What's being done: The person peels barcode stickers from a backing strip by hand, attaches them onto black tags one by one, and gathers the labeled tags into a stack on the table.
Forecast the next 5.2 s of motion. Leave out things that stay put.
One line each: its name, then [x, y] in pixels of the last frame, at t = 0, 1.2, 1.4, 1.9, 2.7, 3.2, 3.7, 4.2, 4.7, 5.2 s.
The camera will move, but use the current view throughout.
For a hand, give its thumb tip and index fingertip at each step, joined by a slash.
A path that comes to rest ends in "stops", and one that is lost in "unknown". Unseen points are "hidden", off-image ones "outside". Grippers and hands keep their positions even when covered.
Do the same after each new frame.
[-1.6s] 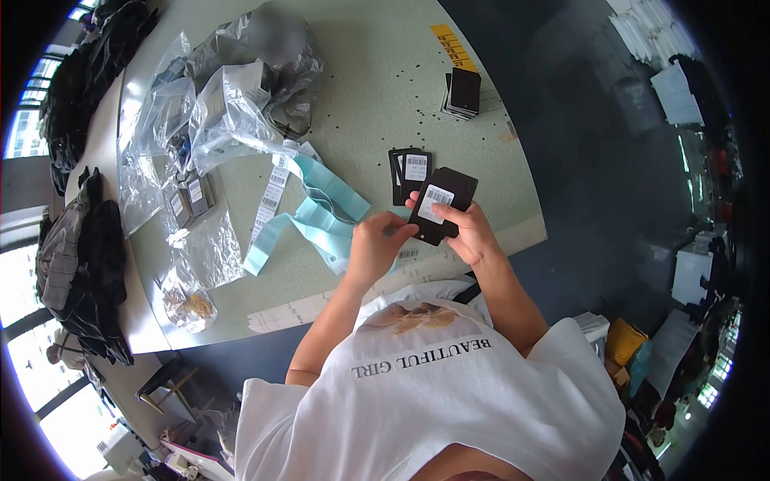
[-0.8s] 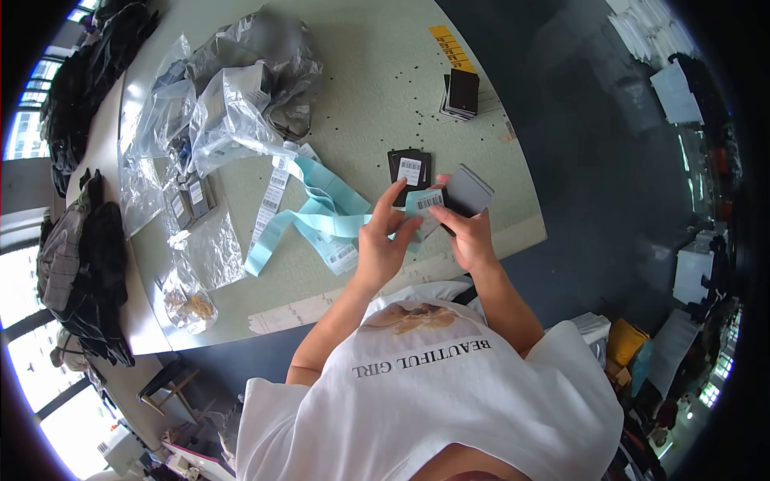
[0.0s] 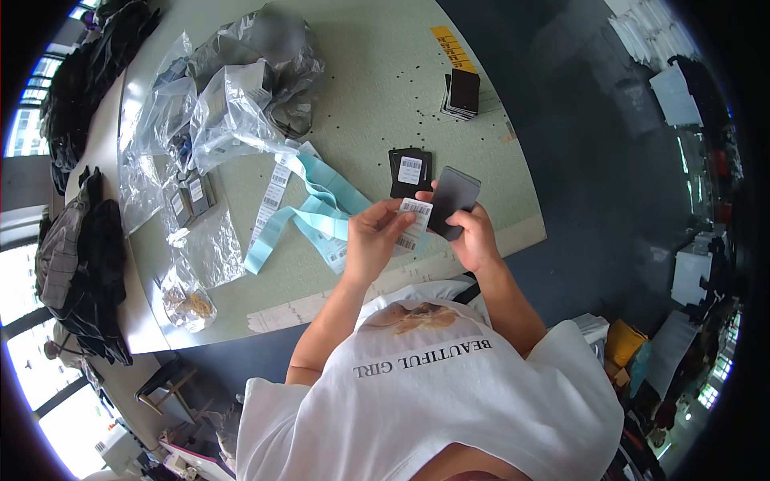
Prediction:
light blue barcode sticker backing strip: [337, 227] [341, 226] [343, 225] [341, 223] [347, 223] [344, 220] [346, 221] [346, 220] [347, 220] [355, 231]
black tag: [452, 201] [428, 214] [435, 210] [440, 203] [403, 173] stops
black tag: hidden hidden hidden hidden [467, 191] [454, 202] [428, 203] [424, 207] [425, 208] [442, 195]
left hand: [409, 214]/[409, 212] [419, 207]/[413, 223] [423, 213]/[415, 216] [399, 225]/[394, 220] [417, 224]/[408, 184] [409, 212]/[412, 201] [420, 207]/[420, 216] [418, 200]/[415, 215] [417, 202]/[411, 221] [424, 245]/[424, 214]
right hand: [450, 215]/[436, 184] [434, 220]/[421, 206] [439, 203]/[424, 198] [435, 207]/[425, 189] [439, 203]/[440, 177] [430, 212]/[429, 186] [433, 230]/[420, 204] [431, 232]/[418, 204] [434, 228]/[420, 204] [446, 190]/[436, 177]

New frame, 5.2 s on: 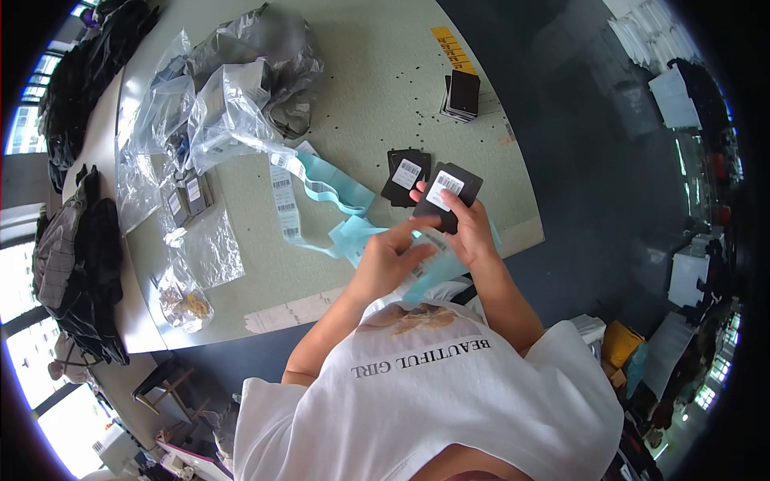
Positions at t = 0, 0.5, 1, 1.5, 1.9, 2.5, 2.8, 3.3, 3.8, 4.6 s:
light blue barcode sticker backing strip: [354, 233] [346, 228] [348, 228] [346, 227] [341, 223] [343, 222] stops
black tag: [442, 197] [425, 193] [409, 178] [409, 178] [409, 178] [409, 178] [409, 178] [409, 178] [409, 178] hidden
black tag: hidden [466, 204] [466, 197] [460, 208] [452, 206] [427, 213] [427, 213] [434, 206] [435, 209] [407, 176]
left hand: [422, 248]/[423, 217] [407, 214]/[404, 218] [415, 225]/[403, 188] [416, 220]/[404, 196] [406, 212]/[408, 205] [419, 209]/[412, 224] [419, 209]/[411, 225] [420, 221]/[407, 196] [412, 235]/[406, 239] [418, 227]/[409, 187]
right hand: [445, 193]/[435, 179] [459, 201]/[449, 186] [442, 205]/[445, 178] [427, 219]/[434, 190] [448, 220]/[436, 187] [425, 230]/[415, 209] [425, 229]/[414, 211] [438, 201]/[422, 198] [433, 216]/[422, 195] [445, 203]/[446, 178]

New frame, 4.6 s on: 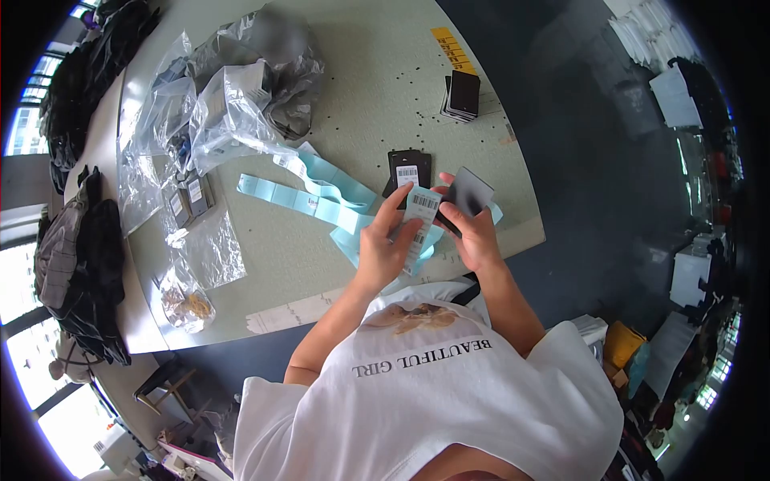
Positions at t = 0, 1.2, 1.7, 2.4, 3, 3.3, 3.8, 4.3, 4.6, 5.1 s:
black tag: [468, 196] [432, 215] [431, 217] [445, 199] [443, 207] [433, 195] [413, 174] stops
black tag: hidden hidden hidden hidden hidden [468, 196] [467, 190] [464, 195] [456, 204] [436, 202]
left hand: [418, 227]/[409, 188] [420, 210]/[416, 223] [421, 209]/[414, 225] [422, 234]/[408, 189] [416, 231]/[411, 226] [406, 208]/[404, 210] [409, 220]/[398, 181] [412, 213]/[394, 180] [419, 217]/[419, 202] [411, 213]/[411, 218]
right hand: [445, 203]/[446, 178] [427, 228]/[415, 204] [428, 231]/[414, 206] [442, 197]/[426, 186] [435, 212]/[424, 195] [454, 199]/[450, 187] [444, 196]/[446, 175] [429, 205]/[433, 177] [427, 210]/[429, 188] [432, 217]/[421, 201]

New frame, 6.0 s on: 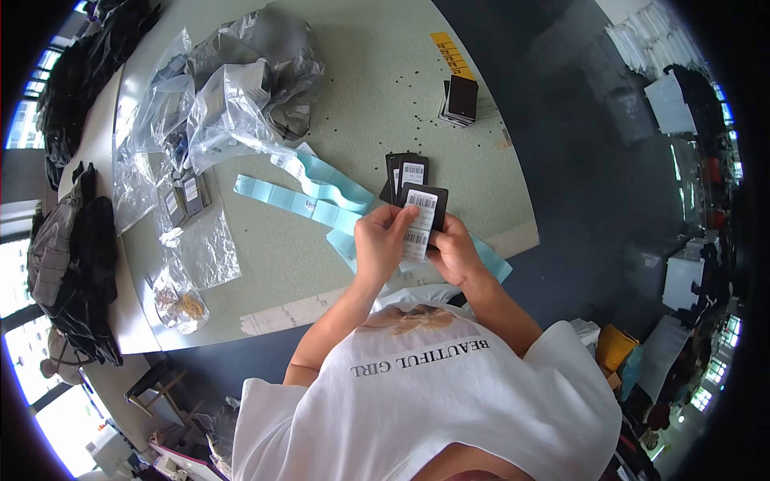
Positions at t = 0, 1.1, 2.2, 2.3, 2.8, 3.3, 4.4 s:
black tag: [422, 215] [439, 208] [409, 178] stops
black tag: hidden hidden [456, 212] [453, 212] [437, 217] hidden [438, 187]
left hand: [414, 208]/[411, 221] [408, 236]/[406, 234] [415, 218]/[416, 205] [410, 218]/[413, 208] [428, 214]/[430, 221] [427, 213]/[427, 222] [406, 259]/[404, 265]
right hand: [421, 231]/[411, 214] [436, 211]/[433, 188] [430, 218]/[433, 195] [435, 215]/[435, 195] [469, 200]/[425, 196] unknown

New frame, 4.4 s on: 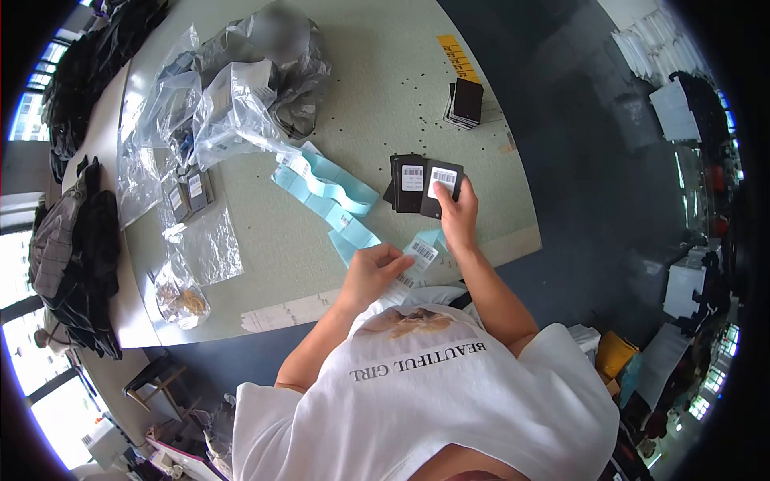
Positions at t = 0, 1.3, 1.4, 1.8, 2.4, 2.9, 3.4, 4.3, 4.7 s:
light blue barcode sticker backing strip: [350, 228] [336, 208] [328, 207] [336, 214] [329, 213] [327, 194] [339, 217] stops
black tag: [442, 189] [413, 173] stops
bunch of black tags: hidden [461, 106] [427, 148] [418, 216] [412, 225] [417, 224] [456, 196] [448, 207] [434, 213]
black tag: hidden hidden hidden hidden hidden hidden hidden [443, 205] [428, 212]
left hand: [408, 260]/[406, 265] [397, 234]/[398, 236] [388, 222]/[389, 221] [410, 238]/[408, 232] [396, 227]/[416, 225] [368, 196]/[381, 196] [400, 215]/[400, 225] [396, 218]/[399, 217] [411, 215]/[407, 232]
right hand: [439, 183]/[441, 177] [450, 128]/[483, 100] [424, 175]/[448, 130] [420, 255]/[402, 231] [405, 248]/[393, 233] [416, 248]/[399, 237] [423, 213]/[429, 185] [444, 226]/[430, 195] [422, 236]/[415, 213]

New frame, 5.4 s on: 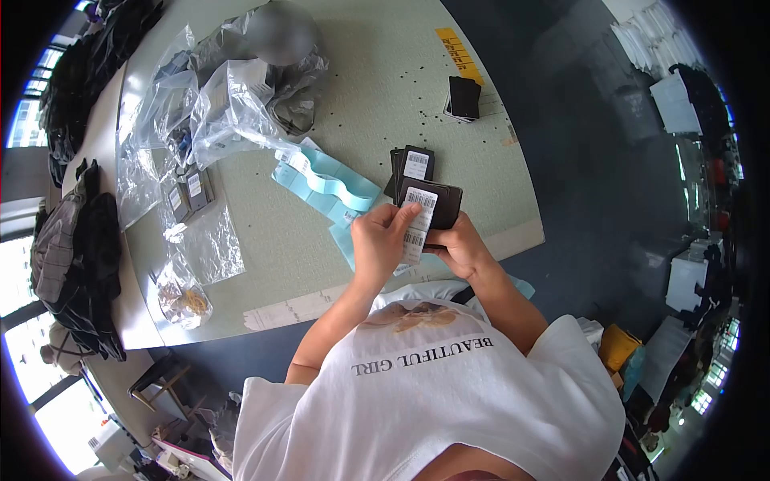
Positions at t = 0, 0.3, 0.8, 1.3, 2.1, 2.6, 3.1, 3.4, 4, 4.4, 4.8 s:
light blue barcode sticker backing strip: [343, 213] [343, 213] [347, 217] [344, 219] [348, 218] [344, 221] [343, 218] [345, 218] [345, 217] [348, 222] [336, 228]
bunch of black tags: [433, 210] [433, 212] [443, 207] [446, 209] [477, 200] [459, 206] [441, 213] [434, 217] [433, 216] [440, 213] [454, 203]
black tag: [423, 209] [424, 211] [435, 206] [437, 206] [427, 174] stops
left hand: [415, 204]/[407, 225] [415, 205]/[406, 224] [424, 232]/[408, 190] [401, 227]/[397, 222] [415, 223]/[410, 189] [412, 218]/[409, 195] [413, 220]/[415, 220] [420, 214]/[415, 228] [416, 211]/[411, 226] [427, 231]/[408, 191] [399, 235]/[398, 226]
right hand: [421, 231]/[414, 208] [421, 232]/[413, 211] [441, 198]/[429, 195] [438, 210]/[429, 198] [462, 200]/[459, 186] [431, 216]/[435, 194] [434, 234]/[424, 209] [424, 236]/[417, 212] [424, 238]/[416, 212] [441, 205]/[426, 200] [447, 203]/[434, 187]

